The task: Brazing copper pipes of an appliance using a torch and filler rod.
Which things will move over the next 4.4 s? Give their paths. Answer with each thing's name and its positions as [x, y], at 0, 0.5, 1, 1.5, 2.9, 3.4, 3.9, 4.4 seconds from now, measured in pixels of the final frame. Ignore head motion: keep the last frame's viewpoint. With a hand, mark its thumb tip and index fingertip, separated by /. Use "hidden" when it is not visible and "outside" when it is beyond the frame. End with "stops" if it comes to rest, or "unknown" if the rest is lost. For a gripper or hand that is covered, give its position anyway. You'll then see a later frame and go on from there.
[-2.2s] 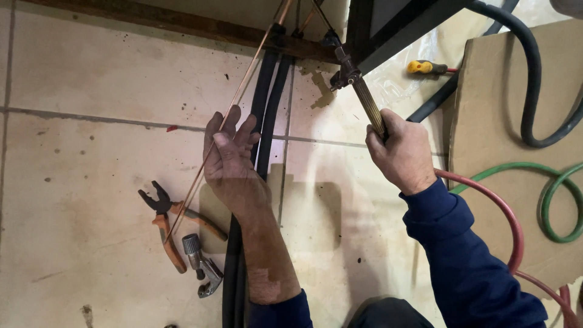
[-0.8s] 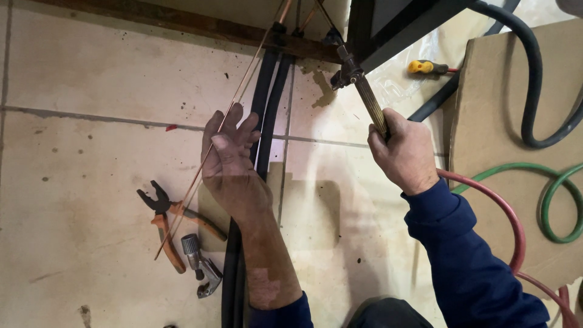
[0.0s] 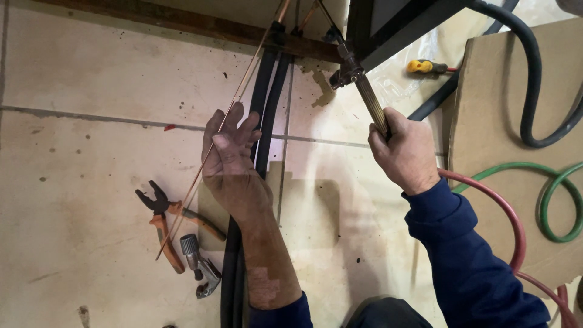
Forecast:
brass brazing torch: [361, 81] [360, 81] [361, 81] [374, 75] [414, 58] stops
left hand: [216, 138]/[218, 114] [217, 138]/[217, 113] [215, 140]/[215, 113] [218, 138]/[221, 121] [234, 138]/[240, 122] stops
right hand: [372, 128]/[385, 134] [372, 128]/[385, 134] [372, 126]/[385, 133] [387, 128]/[402, 127] [445, 110]/[449, 100] [444, 112]/[449, 104] [444, 110]/[449, 99] [444, 109]/[450, 99]

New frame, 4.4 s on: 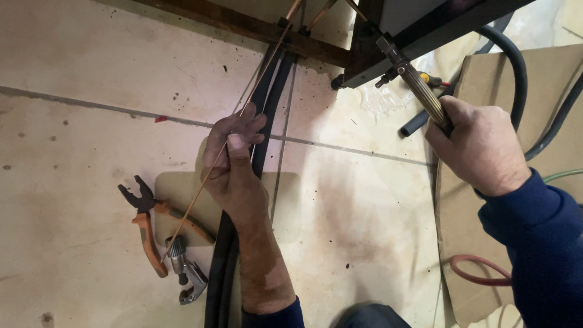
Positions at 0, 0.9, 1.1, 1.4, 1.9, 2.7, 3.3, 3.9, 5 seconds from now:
left hand: [237, 136]/[244, 118] [246, 135]/[256, 122] [245, 136]/[252, 121] [245, 136]/[256, 123] [244, 136]/[250, 118] stops

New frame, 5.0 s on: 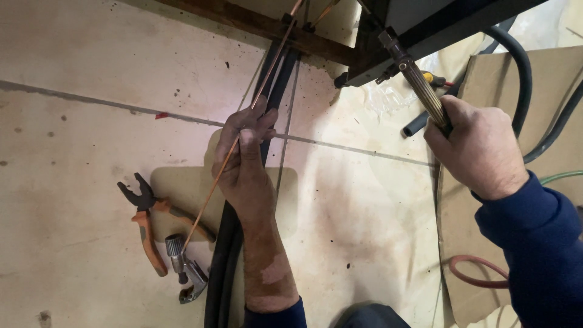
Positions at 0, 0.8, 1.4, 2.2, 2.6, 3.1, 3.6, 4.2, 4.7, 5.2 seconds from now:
thin copper filler rod: [245, 125] [246, 126] [244, 127] [243, 129] [244, 134] [245, 135] [245, 136] [248, 137] [250, 136] [225, 130]
left hand: [249, 131]/[257, 113] [251, 132]/[257, 114] [251, 133]/[253, 114] [249, 135]/[256, 116] [253, 136]/[254, 114] [255, 137]/[255, 113] [256, 138]/[258, 116] [257, 139]/[268, 120] [259, 137]/[269, 119] [235, 132]/[236, 113]
right hand: [434, 123]/[440, 119] [433, 121]/[440, 119] [434, 122]/[440, 121] [441, 125]/[447, 122] [439, 126]/[447, 126] [438, 125]/[445, 119] [438, 125]/[444, 121] [437, 125]/[446, 124] [439, 123]/[448, 124] [447, 131]/[453, 126]

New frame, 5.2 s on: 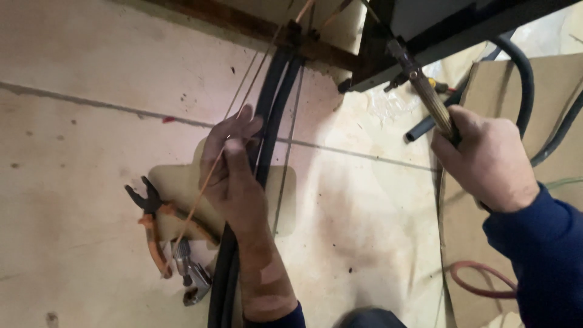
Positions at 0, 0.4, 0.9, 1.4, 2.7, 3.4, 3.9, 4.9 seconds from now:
brass brazing torch: [418, 80] [443, 84] [486, 85] [461, 69] [448, 58] [453, 59] [455, 62] [458, 61]
thin copper filler rod: [228, 139] [106, 4] outside outside outside outside outside outside
left hand: [238, 141]/[239, 123] [97, 5]/outside outside outside outside outside outside outside
right hand: [442, 141]/[448, 136] [457, 157]/[462, 157] [508, 155]/[506, 168] [479, 141]/[480, 156] [466, 126]/[467, 142] [467, 127]/[472, 144] [470, 132]/[473, 148] [471, 133]/[474, 150]

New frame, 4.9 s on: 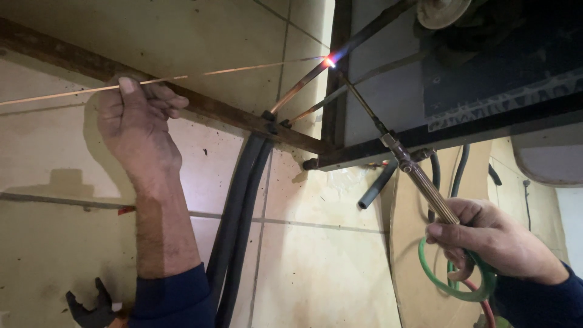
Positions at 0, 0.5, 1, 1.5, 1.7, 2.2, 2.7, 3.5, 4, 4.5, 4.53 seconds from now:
brass brazing torch: [412, 169] [413, 166] [411, 164] [413, 164] [413, 164] [416, 163] [419, 163] [414, 166] [412, 162] [373, 180] [370, 187]
thin copper filler rod: [150, 81] [146, 83] [147, 86] [147, 86] [148, 85] [150, 83] [149, 80] [153, 81] [140, 84] [82, 118] [73, 142]
left hand: [124, 83]/[140, 88] [118, 84]/[132, 87] [124, 87]/[141, 87] [124, 87]/[140, 92] [124, 87]/[140, 90] [125, 85]/[142, 90] [126, 83]/[141, 90] [129, 82]/[141, 88] [121, 83]/[138, 87] [73, 125]/[82, 115] [80, 134]/[86, 120]
right hand: [431, 229]/[433, 240] [434, 229]/[433, 236] [433, 228]/[433, 233] [434, 227]/[435, 236] [434, 226]/[435, 237] [436, 226]/[437, 237] [437, 228]/[435, 234] [433, 228]/[432, 238] [432, 224]/[432, 231] [393, 244]/[393, 254] [387, 246]/[387, 259]

